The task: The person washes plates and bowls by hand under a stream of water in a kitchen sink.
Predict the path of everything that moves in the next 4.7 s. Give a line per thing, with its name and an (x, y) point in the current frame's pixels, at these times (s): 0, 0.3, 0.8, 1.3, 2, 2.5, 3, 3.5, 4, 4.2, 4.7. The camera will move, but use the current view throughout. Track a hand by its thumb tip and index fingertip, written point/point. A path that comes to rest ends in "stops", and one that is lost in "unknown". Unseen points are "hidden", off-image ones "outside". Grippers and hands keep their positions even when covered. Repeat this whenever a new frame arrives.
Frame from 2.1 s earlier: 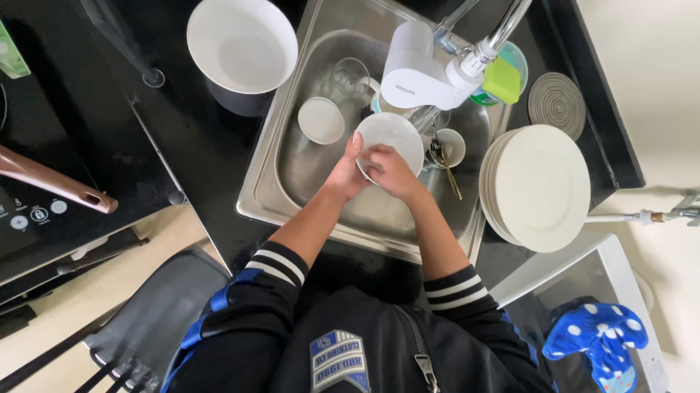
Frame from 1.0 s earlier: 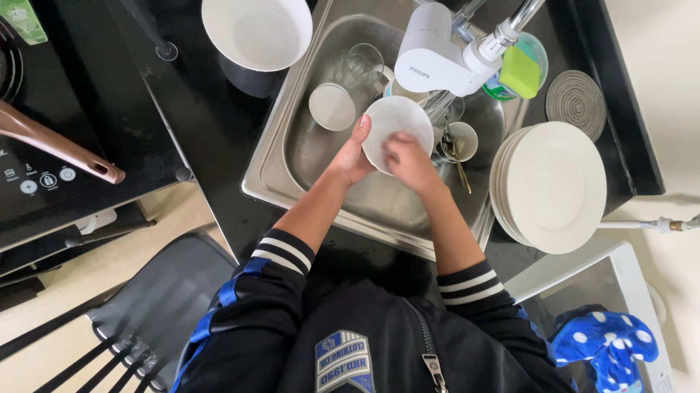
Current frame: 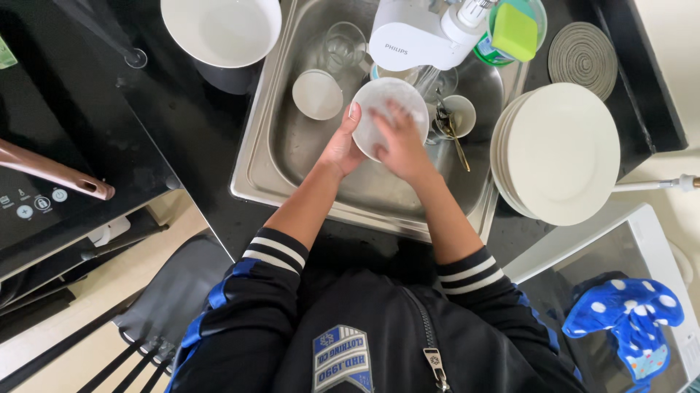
white bowl: (389, 119) (395, 126) (391, 120) (392, 121) (384, 122) (376, 129) (329, 106) (247, 14) outside outside (218, 0)
left hand: (361, 101)/(363, 95) (367, 106)/(371, 100) (362, 102)/(369, 97) (362, 100)/(365, 95) (374, 121)/(367, 120) (382, 122)/(367, 117) (316, 92)/(324, 85) (234, 62)/(193, 29) (199, 41)/outside (191, 44)/outside (195, 57)/(160, 8)
right hand: (375, 153)/(368, 116) (381, 145)/(383, 104) (368, 156)/(360, 132) (377, 153)/(379, 140) (414, 142)/(425, 115) (410, 143)/(405, 113) (382, 156)/(410, 115) (402, 166)/(400, 142) (591, 180)/(605, 174) (594, 203)/(617, 203) (572, 189)/(604, 208)

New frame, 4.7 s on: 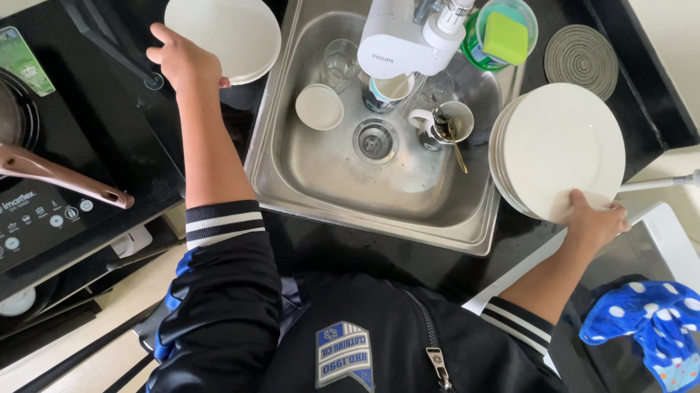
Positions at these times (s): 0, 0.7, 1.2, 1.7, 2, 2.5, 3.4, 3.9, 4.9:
large white dinner plate: (563, 152) (571, 160) (570, 164) (475, 136) (401, 135) (366, 116) (377, 132) (381, 140) (371, 132)
left hand: (204, 82)/(173, 41) (203, 82)/(154, 25) (232, 74)/(174, 39) (391, 129)/(387, 119) (340, 120)/(353, 135) (304, 126)/(316, 142) (305, 118)/(339, 127) (312, 121)/(343, 132) (302, 120)/(334, 126)
right hand: (578, 189)/(614, 207) (587, 205)/(619, 215) (591, 212)/(624, 216) (510, 170)/(559, 152) (432, 155)/(471, 140) (364, 160)/(378, 127) (337, 158)/(329, 122) (353, 109)/(365, 72) (342, 153)/(337, 123)

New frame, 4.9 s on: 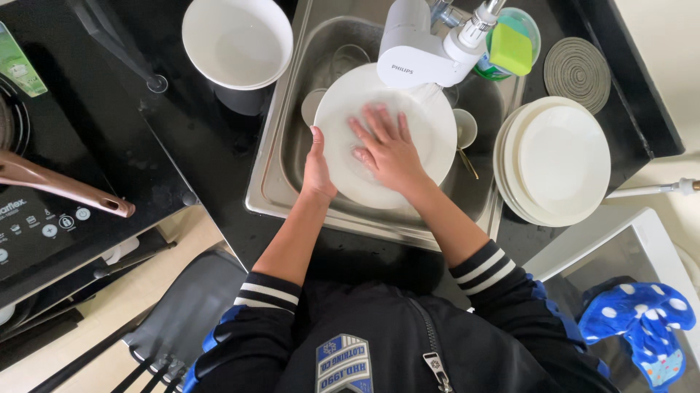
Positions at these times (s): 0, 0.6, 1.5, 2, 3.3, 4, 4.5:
right hand: (353, 156)/(348, 126) (352, 156)/(351, 123) (355, 145)/(354, 108) (353, 142)/(348, 111) (353, 125)/(355, 87) (385, 160)/(399, 124) (406, 152)/(433, 121)

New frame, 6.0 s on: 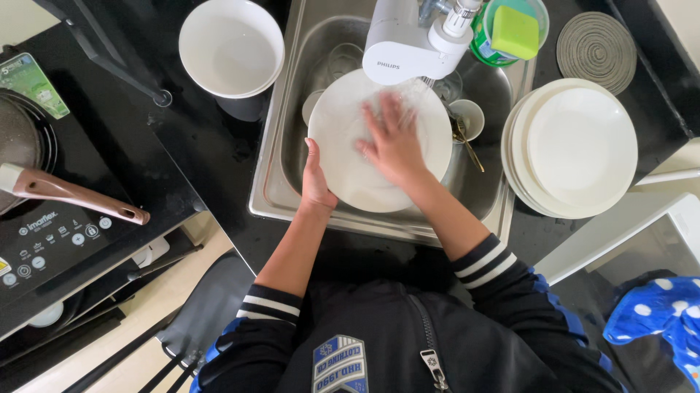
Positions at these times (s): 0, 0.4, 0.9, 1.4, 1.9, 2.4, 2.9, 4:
right hand: (353, 147)/(361, 108) (355, 146)/(356, 109) (349, 164)/(348, 127) (348, 180)/(347, 142) (355, 157)/(361, 119) (356, 130)/(366, 91) (361, 126)/(367, 87) (356, 128)/(363, 89)

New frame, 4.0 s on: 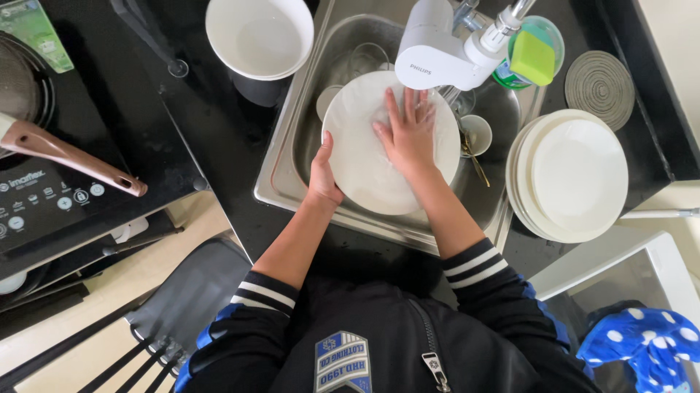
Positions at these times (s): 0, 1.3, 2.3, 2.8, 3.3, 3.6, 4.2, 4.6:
right hand: (371, 126)/(384, 89) (376, 140)/(383, 105) (359, 156)/(360, 120) (356, 137)/(360, 100) (367, 126)/(380, 88) (378, 134)/(394, 100) (384, 143)/(397, 107) (390, 136)/(403, 100)

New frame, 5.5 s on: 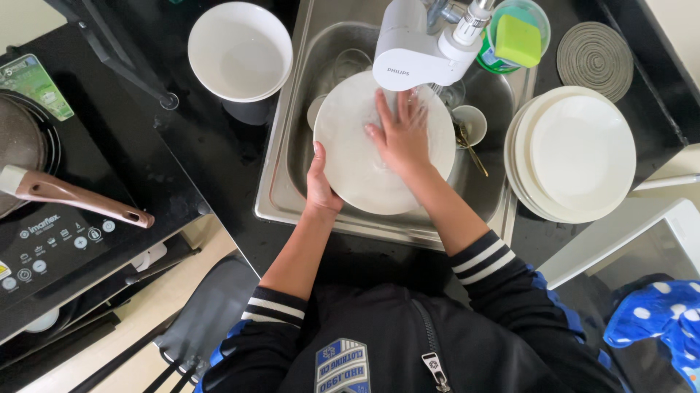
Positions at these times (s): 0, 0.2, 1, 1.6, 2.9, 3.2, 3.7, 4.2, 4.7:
large white dinner plate: (384, 142) (384, 142) (401, 151) (380, 167) (398, 131) (391, 134) (399, 139) (398, 136) (394, 134)
left hand: (316, 140)/(344, 139) (316, 141)/(344, 138) (332, 138)/(354, 138) (301, 139)/(336, 127) (332, 139)/(336, 145) (330, 138)/(334, 146) (339, 141)/(335, 144) (337, 136)/(341, 144) (335, 134)/(340, 145)
right hand: (364, 127)/(374, 91) (349, 154)/(344, 118) (432, 189)/(420, 182) (426, 194)/(432, 194) (406, 154)/(440, 118) (374, 135)/(404, 94) (403, 95)/(422, 64) (380, 134)/(384, 96) (368, 171)/(366, 136)

